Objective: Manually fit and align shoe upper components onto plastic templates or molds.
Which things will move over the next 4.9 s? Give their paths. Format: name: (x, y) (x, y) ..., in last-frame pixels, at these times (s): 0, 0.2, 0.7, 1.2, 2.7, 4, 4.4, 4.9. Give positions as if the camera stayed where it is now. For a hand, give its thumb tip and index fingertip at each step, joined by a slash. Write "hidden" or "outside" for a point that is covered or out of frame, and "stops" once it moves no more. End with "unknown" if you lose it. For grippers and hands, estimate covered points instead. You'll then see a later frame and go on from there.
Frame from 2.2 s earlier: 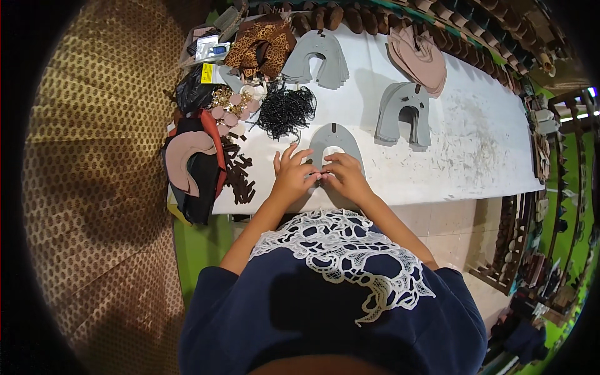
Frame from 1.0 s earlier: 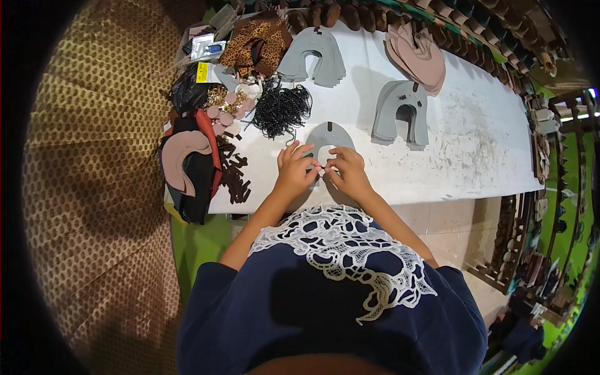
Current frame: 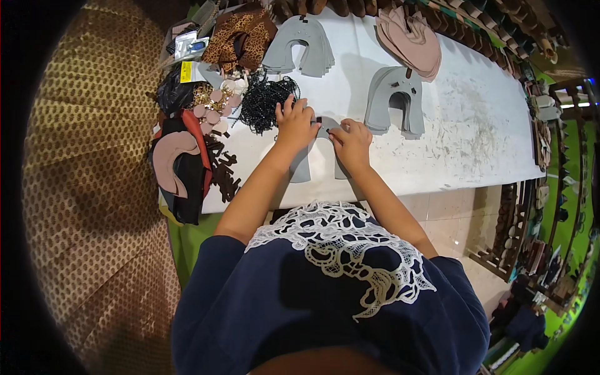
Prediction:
left hand: (317, 127)/(310, 119) (320, 129)/(314, 122) (324, 131)/(317, 127) (321, 139)/(318, 132) (320, 128)/(319, 128) (327, 132)/(314, 126) (318, 129)/(314, 120) (319, 148)/(316, 125)
right hand: (332, 137)/(334, 133) (332, 142)/(332, 133) (328, 146)/(329, 133) (333, 154)/(334, 138) stops

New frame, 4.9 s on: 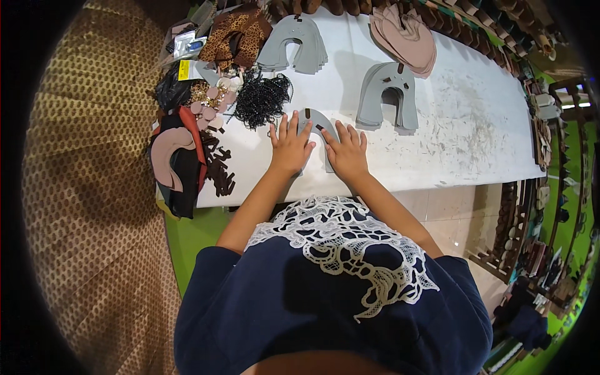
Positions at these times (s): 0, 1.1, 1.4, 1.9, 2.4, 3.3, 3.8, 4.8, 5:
small dark brown loop tab: hidden hidden hidden (232, 149) (234, 149) (261, 161) (280, 157) (300, 136) (301, 130)
left hand: (313, 145)/(309, 122) (245, 155)/(243, 150) (221, 158)/(219, 152) (225, 159)/(222, 149) (228, 154)/(227, 148) (261, 164)/(259, 164) (282, 162)/(280, 161) (297, 141)/(293, 142) (297, 135)/(293, 137)
right hand: (329, 148)/(325, 131) (284, 150)/(281, 135) (241, 156)/(238, 148) (234, 154)/(234, 148) (238, 152)/(240, 149) (266, 165)/(267, 160) (286, 164)/(284, 156) (313, 135)/(311, 130) (319, 132)/(316, 125)

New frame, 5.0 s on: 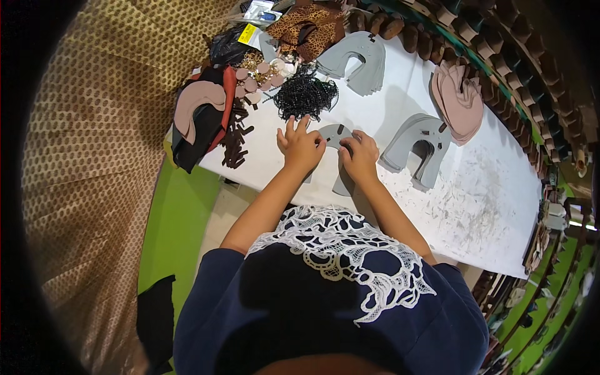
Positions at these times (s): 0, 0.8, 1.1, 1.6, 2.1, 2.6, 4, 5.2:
left hand: (322, 144)/(318, 143) (323, 144)/(320, 142) (322, 150)/(323, 147) (332, 160)/(325, 141) (334, 164)/(325, 141) unknown
right hand: (343, 150)/(343, 143) (341, 138)/(349, 128) (332, 138)/(345, 136) (329, 141)/(340, 133) (328, 134)/(339, 137) (328, 132)/(327, 132) (335, 131)/(336, 129) (328, 141)/(338, 130)

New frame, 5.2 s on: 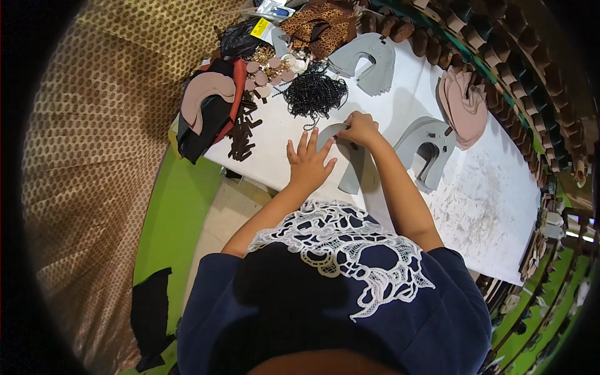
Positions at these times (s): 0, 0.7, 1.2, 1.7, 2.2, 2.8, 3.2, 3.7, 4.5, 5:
gray U-shaped shoe upper: (340, 135) (343, 136) (343, 136) (343, 136) (344, 141) (435, 163) (444, 138) (443, 129) stops
small dark brown loop tab: (352, 146) (352, 146) (352, 146) (352, 146) (353, 151) (434, 176) (443, 145) hidden hidden (445, 149)
small dark brown loop tab: (334, 137) (333, 137) (333, 137) (333, 137) (331, 139) (412, 161) (426, 134) hidden hidden (428, 138)
left hand: (333, 159)/(332, 139) (333, 160)/(327, 137) (333, 159)/(329, 138) (331, 157)/(317, 133) (318, 140)/(313, 138) (395, 158)/(391, 153) (414, 133)/(412, 125) (422, 148)/(438, 129) (382, 105)/(386, 94) (328, 61)/(329, 60)
right hand: (335, 139)/(345, 128) (358, 155)/(359, 146) (354, 158)/(357, 148) (350, 160)/(357, 146) (358, 157)/(362, 151) (439, 180)/(442, 184) (449, 150)/(452, 152) (424, 145)/(440, 131) (422, 126)/(430, 116) (373, 96)/(372, 91)

